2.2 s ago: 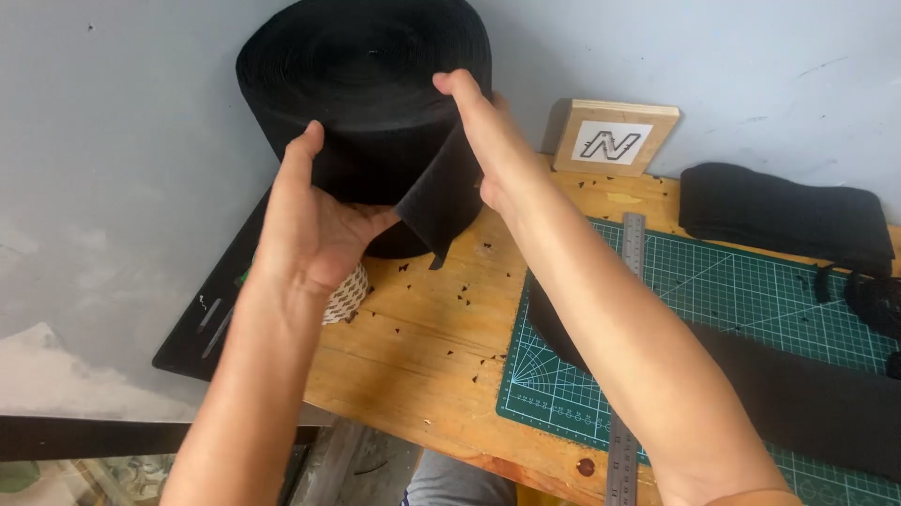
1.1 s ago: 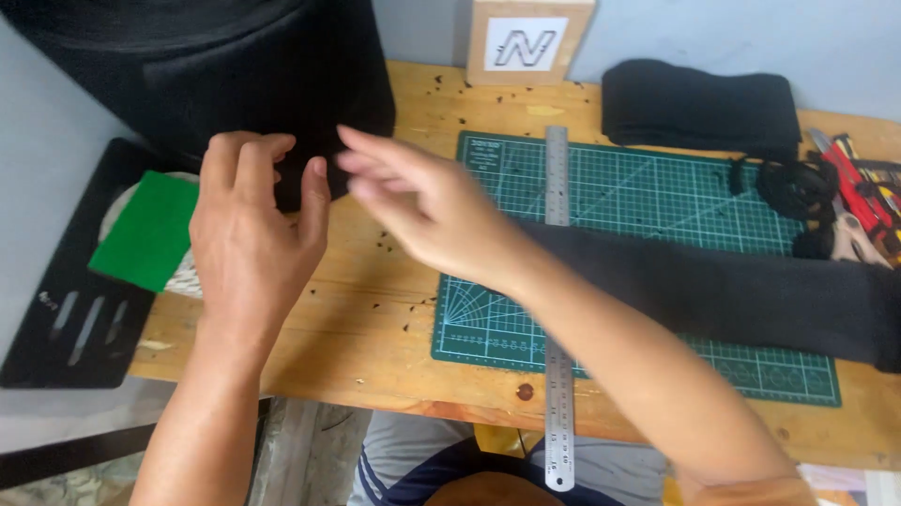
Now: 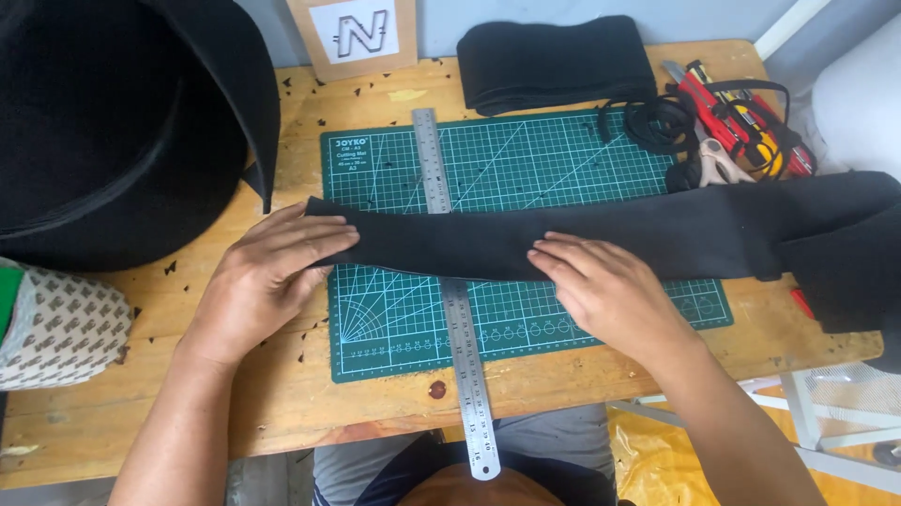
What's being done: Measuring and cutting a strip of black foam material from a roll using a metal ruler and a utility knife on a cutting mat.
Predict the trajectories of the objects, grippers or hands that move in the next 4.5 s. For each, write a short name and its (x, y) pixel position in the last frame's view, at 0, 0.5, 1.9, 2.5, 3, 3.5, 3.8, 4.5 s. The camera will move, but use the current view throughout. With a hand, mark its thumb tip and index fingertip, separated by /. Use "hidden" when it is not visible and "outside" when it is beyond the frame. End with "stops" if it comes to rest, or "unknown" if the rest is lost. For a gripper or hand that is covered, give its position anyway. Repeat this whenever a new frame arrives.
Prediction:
long black foam strip: (577, 239) (561, 238) (518, 242) (519, 249) (519, 250) (529, 260) (545, 264) (537, 257)
left hand: (332, 266)/(355, 240) (324, 273)/(347, 248) (329, 236)/(321, 253) (332, 242)/(324, 258) (341, 248)/(309, 269) (325, 263)/(332, 247) (338, 317)/(347, 296) (356, 336)/(360, 313)
right hand: (562, 280)/(532, 257) (641, 273)/(620, 254) (656, 204)/(670, 178) (668, 199)/(690, 183) (670, 201)/(693, 182) (698, 253)/(719, 235) (706, 267)/(703, 256) (490, 497)/(465, 409)

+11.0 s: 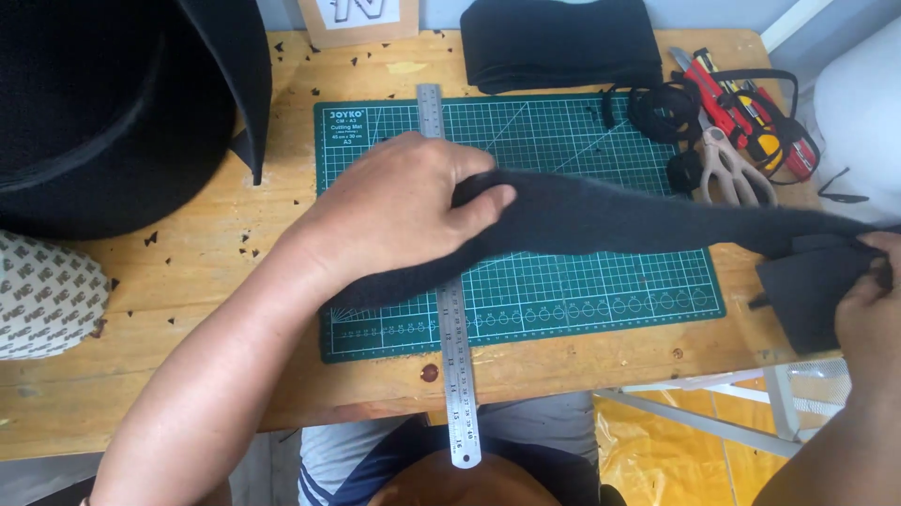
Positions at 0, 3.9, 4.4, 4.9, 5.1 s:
long black foam strip: (591, 215) (599, 237) (602, 261) (582, 262) (580, 262)
left hand: (513, 194)/(476, 215) (385, 176)/(313, 201) (417, 201)/(342, 220) (440, 200)/(370, 224) (436, 205)/(378, 238)

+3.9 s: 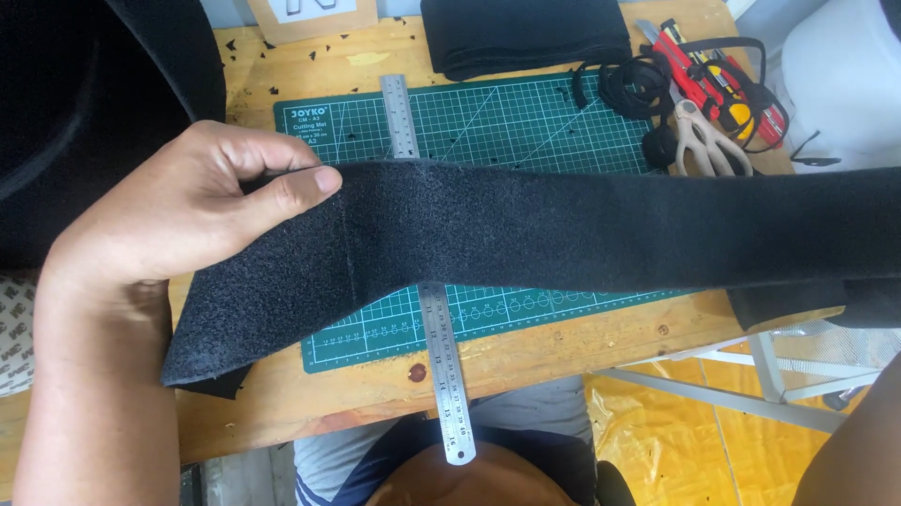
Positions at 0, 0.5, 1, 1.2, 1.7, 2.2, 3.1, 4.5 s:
long black foam strip: (563, 229) (567, 254) (556, 250) (554, 251) (555, 246) (553, 243) (557, 239) (452, 259)
left hand: (335, 182)/(258, 214) (371, 206)/(291, 233) (395, 203)/(322, 235) (392, 208)/(334, 247) (380, 209)/(322, 250) (385, 202)/(346, 246) (411, 204)/(360, 236) (277, 262)/(265, 262)

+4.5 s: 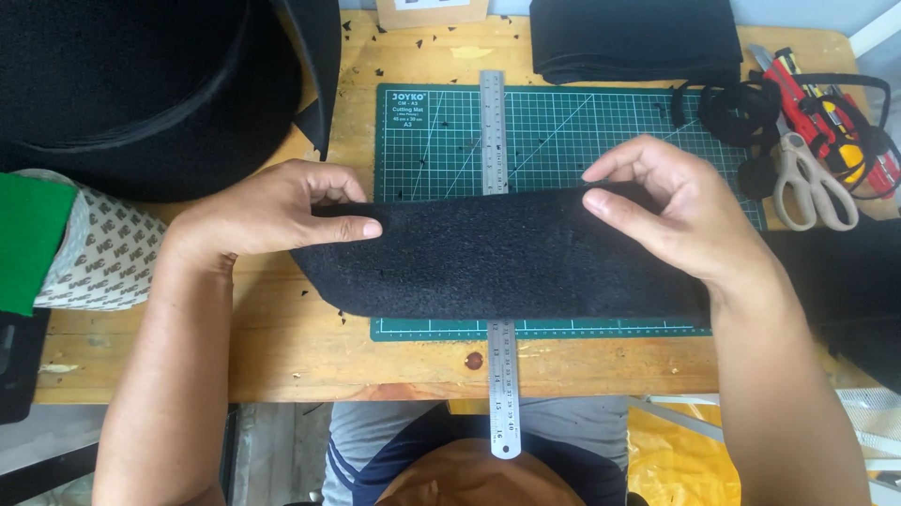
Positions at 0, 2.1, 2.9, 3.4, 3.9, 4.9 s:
long black foam strip: (542, 256) (616, 261) (621, 258) (616, 257) (625, 252) (622, 249)
left hand: (374, 232)/(361, 231) (378, 233)/(365, 235) (379, 233)/(366, 234) (378, 234)/(365, 234) (376, 232)/(365, 234) (375, 218)/(354, 188)
right hand: (590, 203)/(589, 181) outside outside outside unknown

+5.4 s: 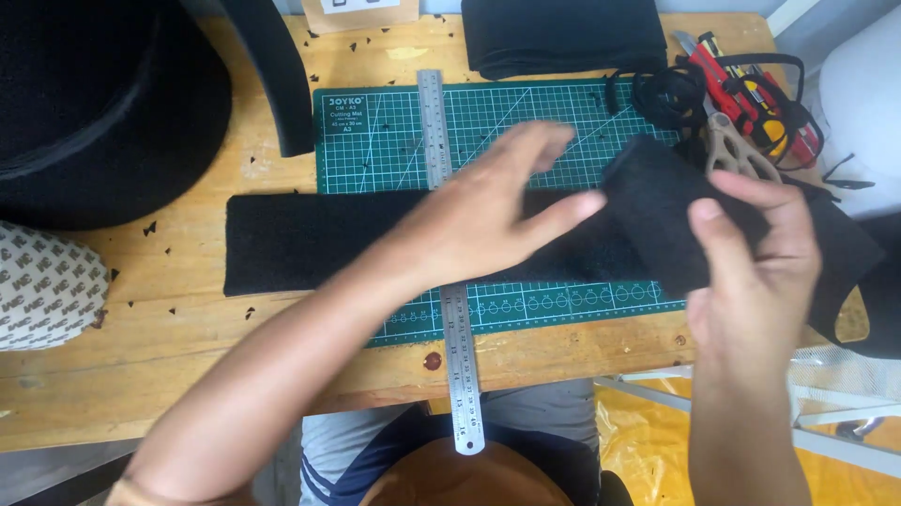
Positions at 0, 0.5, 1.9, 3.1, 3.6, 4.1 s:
long black foam strip: (563, 246) (459, 225) (435, 226) (426, 230) stops
left hand: (585, 205)/(565, 138) (597, 157)/(604, 133) (588, 147)/(579, 149) (589, 147)/(555, 192) (605, 150)/(564, 166) (603, 159)/(598, 137)
right hand: (701, 200)/(722, 182) (622, 222)/(635, 173) (588, 230)/(597, 202) (591, 246)/(593, 201) (568, 268)/(618, 166) (614, 230)/(629, 181)

